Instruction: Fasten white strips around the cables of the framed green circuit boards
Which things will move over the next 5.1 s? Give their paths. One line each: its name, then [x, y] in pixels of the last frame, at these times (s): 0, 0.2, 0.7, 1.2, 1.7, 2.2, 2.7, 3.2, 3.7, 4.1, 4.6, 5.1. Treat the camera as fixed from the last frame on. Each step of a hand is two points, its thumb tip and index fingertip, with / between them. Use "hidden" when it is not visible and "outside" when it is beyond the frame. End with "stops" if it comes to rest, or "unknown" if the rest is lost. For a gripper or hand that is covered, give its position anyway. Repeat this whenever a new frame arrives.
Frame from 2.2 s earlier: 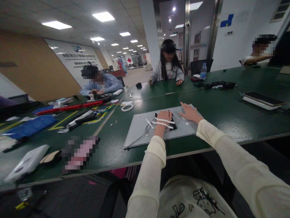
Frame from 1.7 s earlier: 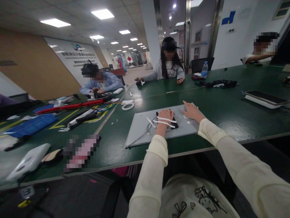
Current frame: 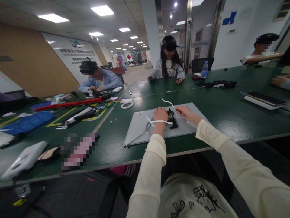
white strip: [169, 102] [171, 109] stops
left hand: [165, 111]/[164, 111] [163, 111]/[163, 109] [164, 111]/[165, 107] [167, 112]/[168, 112] [169, 111]/[168, 113] [169, 111]/[168, 113] [169, 111]/[168, 113] [171, 113]/[173, 113] [169, 112]/[168, 111] stops
right hand: [175, 108]/[176, 112] [174, 111]/[175, 114] [174, 112]/[175, 115] [175, 113]/[175, 116] [175, 114]/[177, 117] [175, 114]/[177, 115] [176, 115]/[180, 115] [175, 115]/[180, 115] [175, 115]/[179, 115] [174, 112]/[179, 114] stops

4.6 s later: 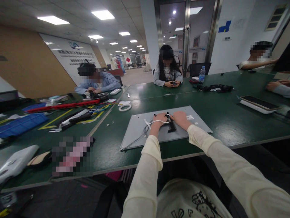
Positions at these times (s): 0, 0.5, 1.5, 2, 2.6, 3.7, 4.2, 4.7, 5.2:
white strip: [158, 121] [159, 120] [155, 120] [165, 121] [171, 125] [168, 127] [167, 130] stops
left hand: [165, 117]/[167, 116] [166, 117]/[167, 116] [157, 110]/[158, 105] [161, 110]/[168, 121] [169, 125]/[167, 128] [158, 127]/[158, 129] [147, 122]/[145, 122] [145, 121]/[143, 117] [142, 116]/[141, 114]
right hand: [170, 116]/[175, 117] [171, 116]/[174, 118] [166, 117]/[171, 122] [175, 119]/[181, 123] [176, 122]/[181, 126] [182, 121]/[184, 122] [180, 122]/[182, 124] stops

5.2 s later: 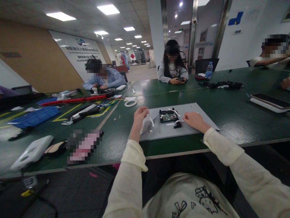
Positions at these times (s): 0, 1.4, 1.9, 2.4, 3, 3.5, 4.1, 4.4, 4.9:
gray flat panel: [171, 123] [171, 123] [171, 123] [171, 123] [175, 117] [196, 110] [221, 110] [230, 110] [234, 109]
black-framed green circuit board with cables: [169, 116] [169, 116] [169, 116] [169, 116] [172, 112] [190, 104] [214, 104] [225, 104] [231, 104]
white strip: [176, 113] [176, 113] [176, 113] [176, 113] [179, 110] [197, 103] [222, 105] [234, 106] [241, 106]
white strip: [174, 123] [174, 123] [174, 123] [174, 123] [178, 118] [194, 110] [214, 110] [224, 110] [229, 110]
white strip: [151, 119] [152, 121] [152, 124] [153, 125] [156, 117] [175, 103] [198, 99] [209, 99] [216, 99]
left hand: [148, 110]/[147, 109] [152, 119]/[154, 114] [152, 117]/[151, 112] [150, 116]/[150, 112] [146, 112]/[144, 105] [147, 114]/[145, 107] [147, 114]/[146, 110] [148, 115]/[148, 113] [147, 115]/[148, 115]
right hand: [184, 118]/[187, 120] [153, 137]/[151, 128] [155, 144]/[152, 132] [158, 140]/[154, 134] [160, 130]/[158, 123] [173, 112]/[175, 107] [191, 105]/[195, 103] [200, 103]/[204, 103] [205, 103]/[210, 103]

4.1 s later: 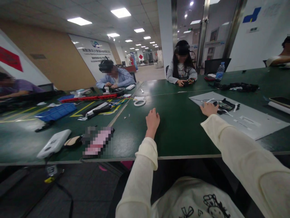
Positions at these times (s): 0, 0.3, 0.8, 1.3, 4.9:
gray flat panel: [234, 113] [244, 113] [249, 112] [253, 112] [253, 112]
black-framed green circuit board with cables: [226, 106] [239, 107] [245, 107] [248, 107] [214, 97]
white strip: [236, 108] [249, 109] [257, 110] [261, 108] [261, 108]
white strip: [226, 112] [237, 113] [243, 113] [246, 112] [246, 112]
white strip: [209, 101] [221, 100] [228, 100] [232, 99] [232, 99]
left hand: [157, 114]/[156, 110] [158, 114]/[157, 112] [156, 114]/[157, 114] [156, 115]/[157, 114] [158, 116]/[159, 115]
right hand: [201, 106]/[205, 104] [210, 105]/[215, 104] [216, 104]/[221, 105] [219, 108]/[222, 106] [216, 99]/[215, 97]

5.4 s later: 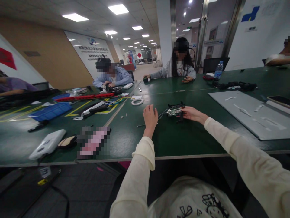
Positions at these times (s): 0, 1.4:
left hand: [155, 110]/[154, 106] [170, 120]/[169, 114]
right hand: [181, 110]/[180, 108] [242, 109]/[245, 110]

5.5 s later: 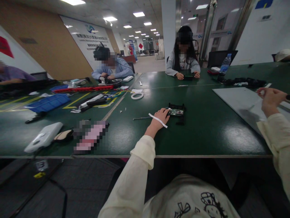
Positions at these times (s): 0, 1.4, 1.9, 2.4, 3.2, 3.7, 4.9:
gray flat panel: [250, 108] [250, 108] [250, 108] [250, 108] [259, 110] [254, 111] [208, 117]
black-framed green circuit board with cables: [176, 113] [176, 112] [176, 111] [177, 110] [176, 113] [177, 114] [178, 103]
white strip: hidden [171, 99] [157, 122] [159, 124] [158, 123] [158, 124] [154, 115]
white strip: [158, 120] [165, 117] [163, 116] [161, 116] [162, 117] [162, 117] [159, 107]
white strip: hidden [166, 107] [164, 108] [162, 108] [165, 111] [168, 114] [166, 101]
left hand: [169, 116]/[169, 110] [176, 113]/[178, 112] unknown

